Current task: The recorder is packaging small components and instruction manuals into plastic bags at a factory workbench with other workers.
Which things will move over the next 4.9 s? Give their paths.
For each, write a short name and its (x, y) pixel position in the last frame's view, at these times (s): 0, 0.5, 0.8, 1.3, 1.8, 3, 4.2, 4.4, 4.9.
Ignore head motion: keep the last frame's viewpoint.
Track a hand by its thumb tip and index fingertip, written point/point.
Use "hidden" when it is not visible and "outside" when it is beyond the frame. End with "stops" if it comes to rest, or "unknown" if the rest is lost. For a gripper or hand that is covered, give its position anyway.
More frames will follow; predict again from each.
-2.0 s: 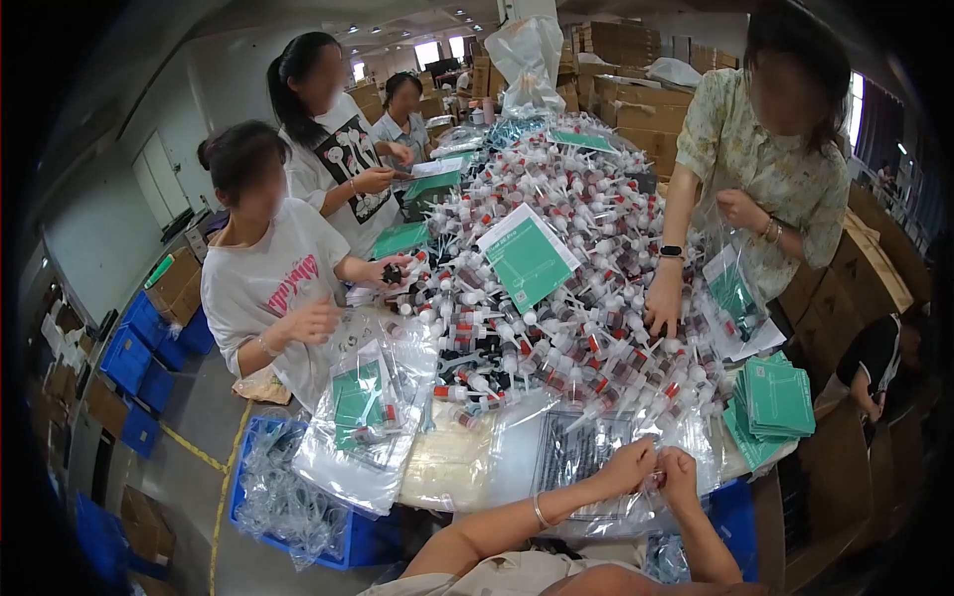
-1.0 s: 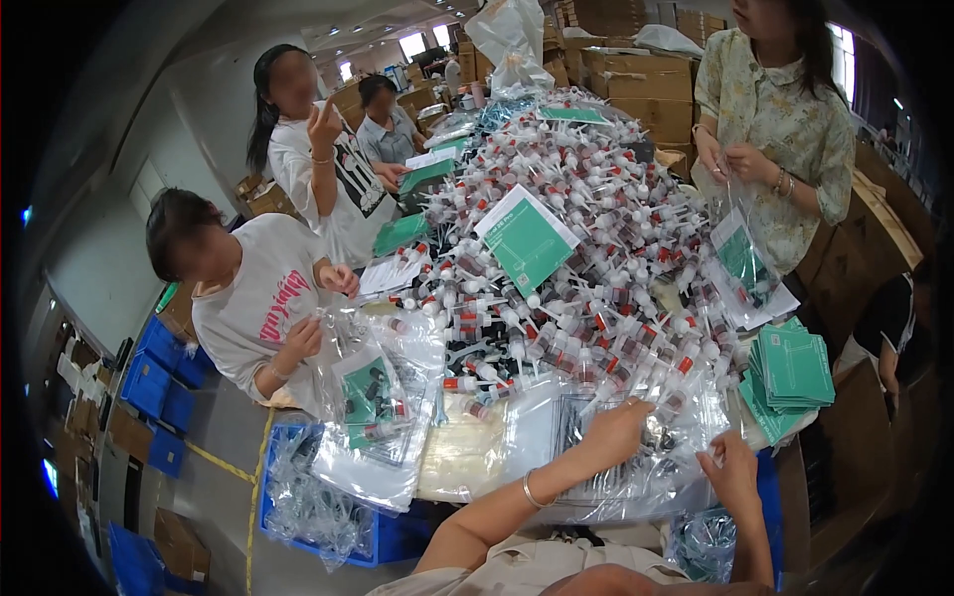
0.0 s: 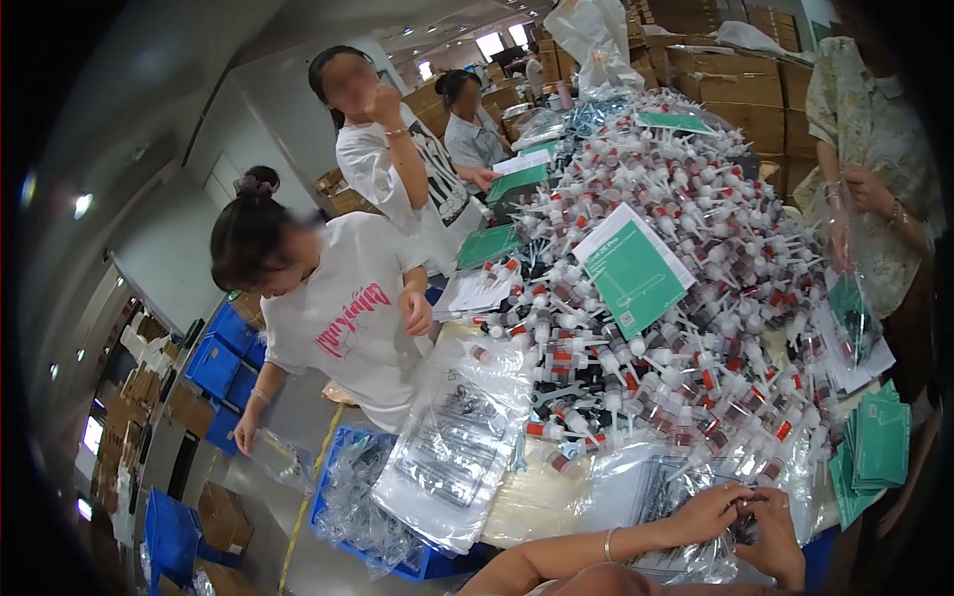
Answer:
clear plastic bag with printed warning: (708, 507) (699, 502) (698, 503) (695, 502) (692, 499) (701, 518) (724, 538) (727, 537) (713, 535)
left hand: (730, 510)/(749, 491) (730, 513)/(753, 492) (730, 513)/(753, 491) (729, 514)/(751, 493) (730, 512)/(753, 493) (733, 506)/(745, 487) (709, 519)/(744, 491) (710, 523)/(742, 495) (713, 512)/(741, 498)
right hand: (734, 552)/(747, 516) (734, 543)/(744, 508) (735, 545)/(744, 512) (732, 545)/(744, 512) (736, 544)/(744, 508) (724, 558)/(744, 516) (849, 497)/(859, 480) (862, 481)/(874, 449) (879, 450)/(880, 444)

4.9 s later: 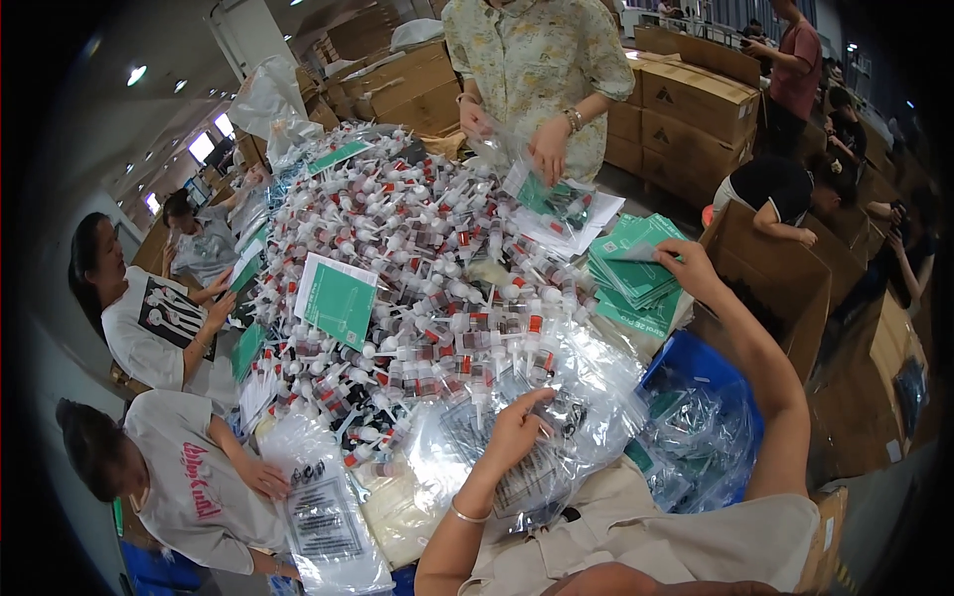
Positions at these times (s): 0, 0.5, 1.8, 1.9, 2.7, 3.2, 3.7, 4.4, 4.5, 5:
clear plastic bag with printed warning: (555, 432) (546, 458) (514, 429) (515, 428) (537, 455) (522, 450) (522, 451) (520, 448) (522, 452) (513, 458)
green instruction manual: (647, 250) (549, 413) (574, 406) (575, 404) (566, 394) (563, 386) (565, 387) (563, 389) (560, 390) (563, 405)
white printed leaflet: hidden (557, 230) (577, 225) (572, 222) (586, 322) (594, 312) (578, 349) (578, 364) (575, 363) (583, 390)
left hand: (535, 418)/(550, 392) (529, 394)/(534, 384) (544, 389)/(558, 384) (544, 387)/(558, 382) (531, 379)/(550, 369) (520, 372)/(542, 363) (521, 373)/(544, 363) (516, 371)/(539, 374) stops
right hand: (652, 267)/(651, 263) (597, 402)/(581, 401) (605, 206)/(603, 204) (609, 201)/(605, 199) (625, 302)/(605, 263) (639, 290)/(634, 279) (617, 337)/(609, 330) (597, 371)/(583, 359) (596, 373)/(582, 361) (593, 380)/(579, 374)

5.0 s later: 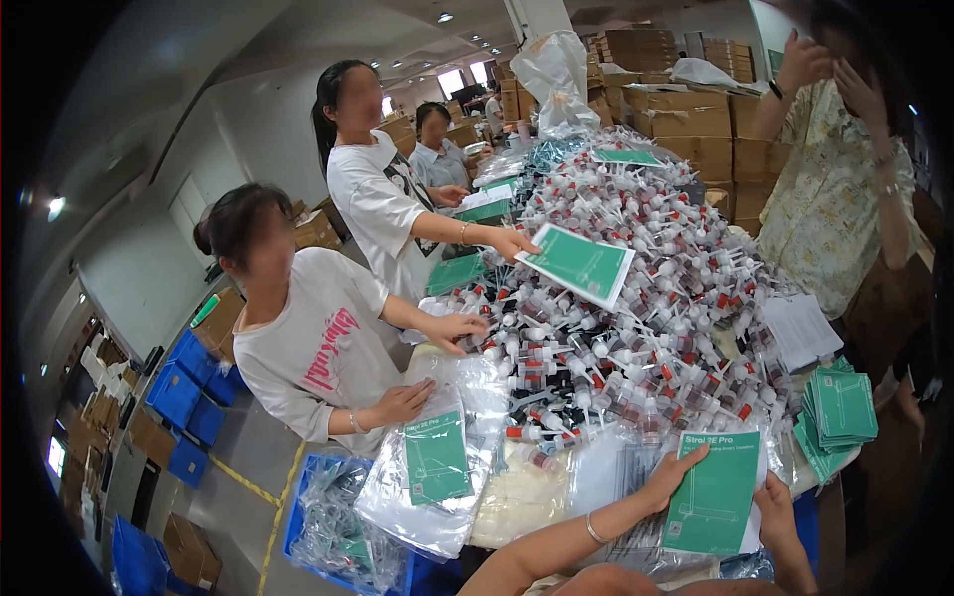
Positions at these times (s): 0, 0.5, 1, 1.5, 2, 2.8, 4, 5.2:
clear plastic bag with printed warning: (648, 514) (659, 508) (665, 540) (676, 512) (685, 506) (679, 521) (651, 520) (662, 497)
green instruction manual: (713, 493) (726, 496) (751, 513) (770, 572) (783, 542) (653, 519) (635, 526) (639, 507)
white printed leaflet: (757, 489) (765, 493) (762, 469) (726, 549) (791, 494) (612, 495) (590, 501) (585, 483)
small dropper bottle with red label: hidden hidden hidden hidden hidden hidden (662, 432) (719, 411)
left hand: (704, 448)/(713, 457) (713, 467)/(716, 471) (714, 483)/(710, 482) (704, 507)/(734, 469) (710, 546)/(754, 497) (734, 563)/(778, 515) (661, 526)/(685, 501) (662, 489)/(687, 446)
right hand: (757, 485)/(748, 474) (741, 529)/(747, 509) (780, 522)/(779, 510) (808, 554)/(807, 543) (824, 528)/(821, 509) (697, 532)/(694, 516) (672, 453)/(666, 437) (717, 412)/(717, 413)

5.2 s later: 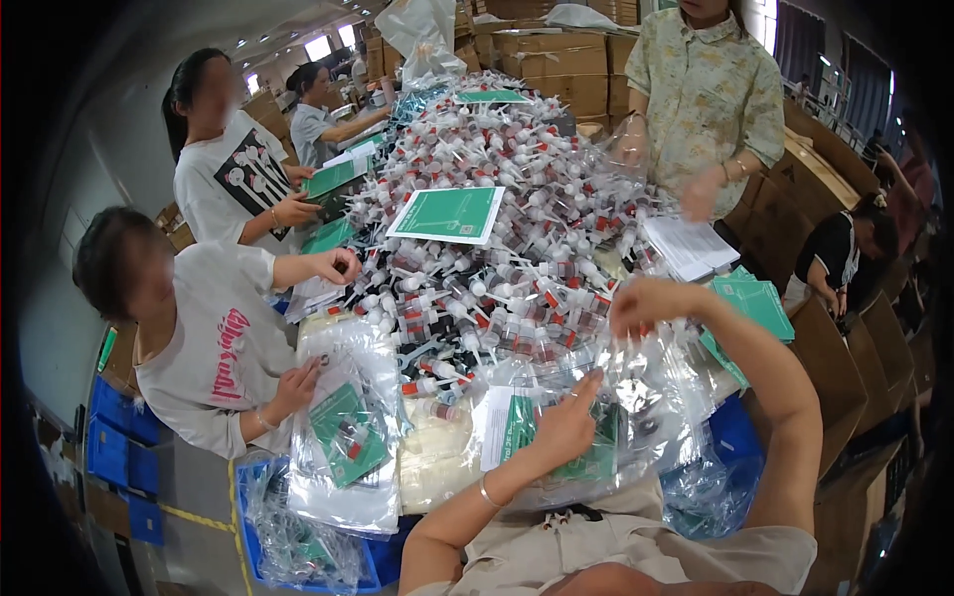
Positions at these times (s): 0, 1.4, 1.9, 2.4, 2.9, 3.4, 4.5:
small dropper bottle with red label: (620, 331) hidden (557, 408) (559, 407) (559, 406) (559, 408) hidden
left hand: (579, 416)/(594, 370) (606, 417)/(617, 380) (605, 416)/(616, 380) (605, 417)/(619, 379) (607, 415)/(620, 381) (607, 416)/(621, 380) (595, 418)/(614, 383)
right hand: (618, 332)/(619, 333) (440, 338)/(437, 334) (454, 338)/(453, 333) (448, 317)/(445, 312) (472, 371)/(461, 355) (447, 357)/(450, 346) (599, 263)/(596, 256)

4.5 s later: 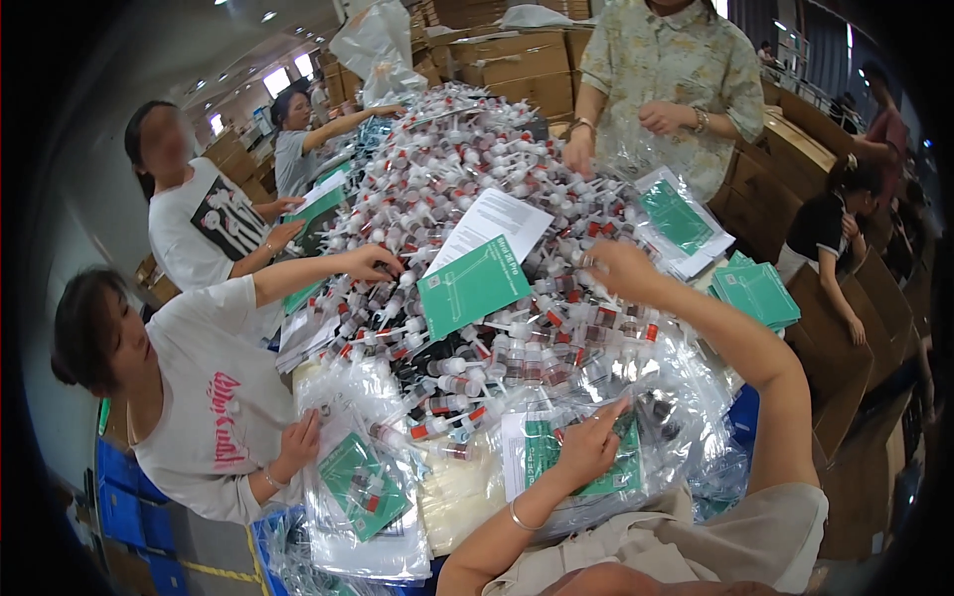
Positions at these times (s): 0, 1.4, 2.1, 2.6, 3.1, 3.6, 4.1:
right hand: (590, 273)/(586, 266) (590, 241)/(581, 234) (621, 262)/(621, 258) (601, 254)/(601, 250) (609, 250)/(608, 246) (620, 283)/(614, 267) (613, 283)/(610, 267)

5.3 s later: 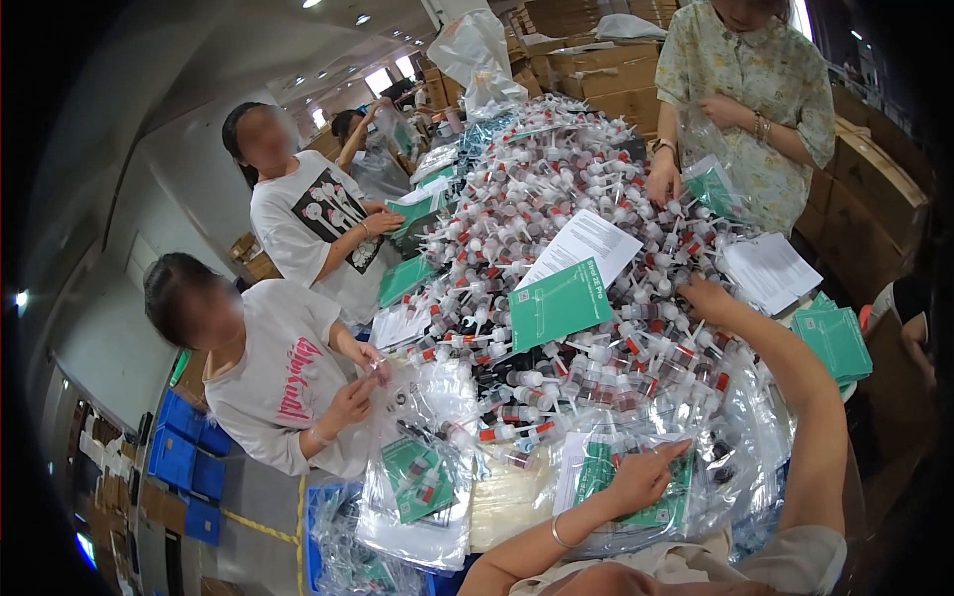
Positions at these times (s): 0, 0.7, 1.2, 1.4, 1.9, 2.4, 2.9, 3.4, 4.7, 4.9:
handful of small black parts: hidden hidden hidden hidden (717, 288) (698, 338) (648, 377) (627, 404) (491, 361) (496, 350)
left hand: (665, 472)/(688, 438) (666, 475)/(688, 440) (666, 474)/(690, 443) (665, 475)/(687, 442) (665, 467)/(689, 438) (669, 470)/(689, 439) (676, 466)/(697, 435) stops
right hand: (692, 315)/(683, 292) (695, 317)/(690, 296) (699, 309)/(696, 289) (700, 282)/(700, 265) (714, 257)/(704, 276) (691, 308)/(679, 319) (637, 364)/(627, 366) (610, 403)/(593, 391) (499, 371)/(494, 365) (480, 363)/(492, 354)

